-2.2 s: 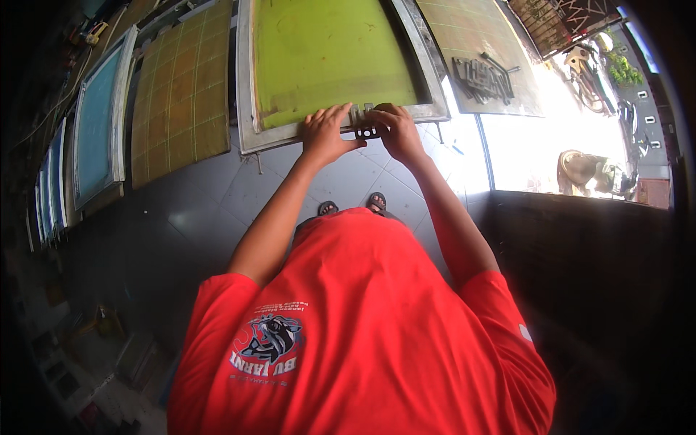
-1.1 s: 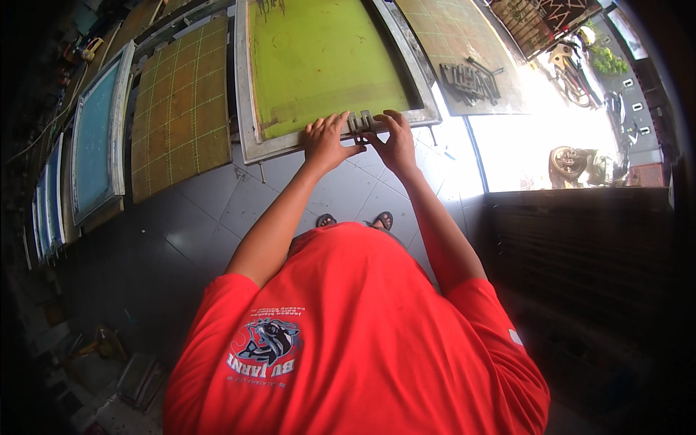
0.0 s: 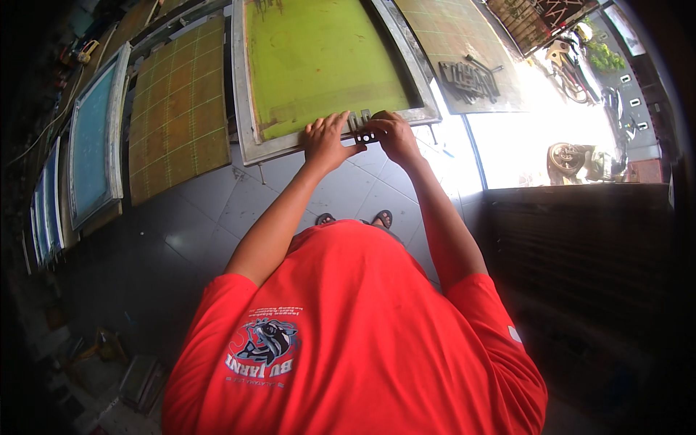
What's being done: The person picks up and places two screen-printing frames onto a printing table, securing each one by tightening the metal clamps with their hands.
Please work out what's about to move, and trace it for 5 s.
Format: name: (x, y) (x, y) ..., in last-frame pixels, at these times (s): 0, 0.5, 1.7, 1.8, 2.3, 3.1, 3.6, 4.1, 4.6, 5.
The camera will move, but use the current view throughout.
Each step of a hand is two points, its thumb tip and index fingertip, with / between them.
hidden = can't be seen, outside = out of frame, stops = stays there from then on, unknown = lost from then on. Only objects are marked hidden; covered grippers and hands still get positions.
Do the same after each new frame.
slotted metal clamp bracket: (361, 126) (362, 127) (363, 127) (362, 126) (362, 127) (389, 124) (426, 118) (424, 117) (428, 115) (430, 111)
right hand: (372, 131)/(369, 127) (372, 130)/(372, 124) (368, 132)/(373, 122) (372, 132)/(378, 124) (377, 128)/(375, 122) (431, 140)/(439, 129) (437, 129)/(434, 133) (439, 123)/(435, 124) (443, 118)/(438, 121) (442, 117)/(438, 120)

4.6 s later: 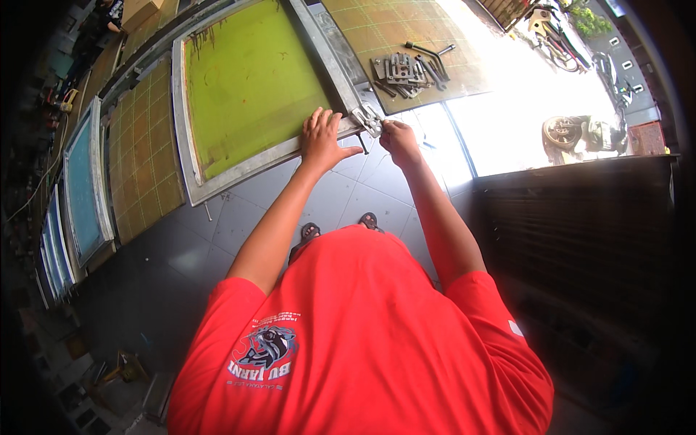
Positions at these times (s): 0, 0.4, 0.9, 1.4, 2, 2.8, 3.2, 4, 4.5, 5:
slotted metal clamp bracket: (368, 120) (369, 114) (362, 113) (374, 70) (391, 47) stops
dark metal wrench: hidden hidden hidden hidden hidden hidden (439, 88) (394, 125) (389, 120) (391, 120)
left hand: (359, 150)/(338, 114) (358, 149)/(338, 117) (356, 147)/(337, 119) (355, 142)/(338, 116) (251, 225)/(234, 215) (196, 200)/(205, 202) (197, 200)/(204, 202) (245, 155)/(227, 147) (249, 154)/(231, 146) (250, 154)/(232, 144)
right hand: (385, 119)/(380, 124) (384, 118)/(380, 122) (378, 110)/(378, 115) (391, 70)/(386, 76) (408, 59)/(411, 61) (434, 84)/(443, 85) (432, 91)/(444, 89) (403, 124)/(400, 124) (396, 117)/(394, 120) (398, 117)/(395, 118)

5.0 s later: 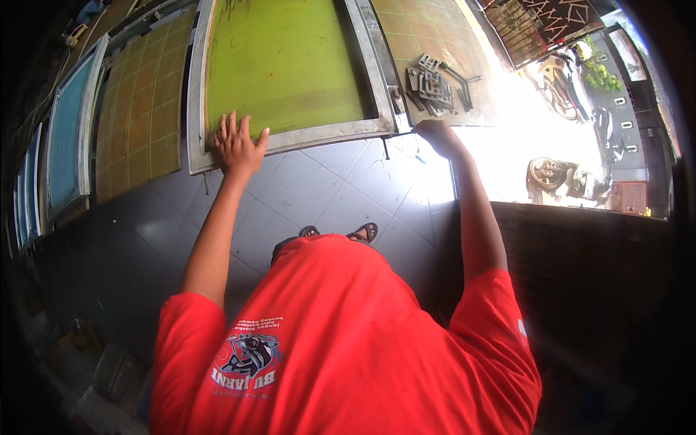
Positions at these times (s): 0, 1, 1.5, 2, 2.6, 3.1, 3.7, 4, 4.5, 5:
dark metal wrench: (411, 132) (406, 127) (409, 131) (405, 127) (409, 130) (405, 127) (401, 136) (380, 122) (351, 183) (391, 195)
left hand: (263, 131)/(245, 116) (316, 126)/(301, 101) (333, 133)/(316, 103) (334, 133)/(316, 103) (334, 133)/(316, 104) (333, 134)/(317, 104) (336, 134)/(322, 103) (330, 128)/(323, 102) (324, 122)/(321, 99) (324, 119)/(314, 95)
right hand: (419, 130)/(415, 130) (414, 125)/(412, 126) (415, 128)/(414, 127) (411, 125)/(411, 125) (412, 129)/(416, 126) (411, 114)/(416, 112) (422, 105)/(416, 117) (388, 103)/(384, 121) (325, 190)/(338, 193) (395, 151)/(377, 158)

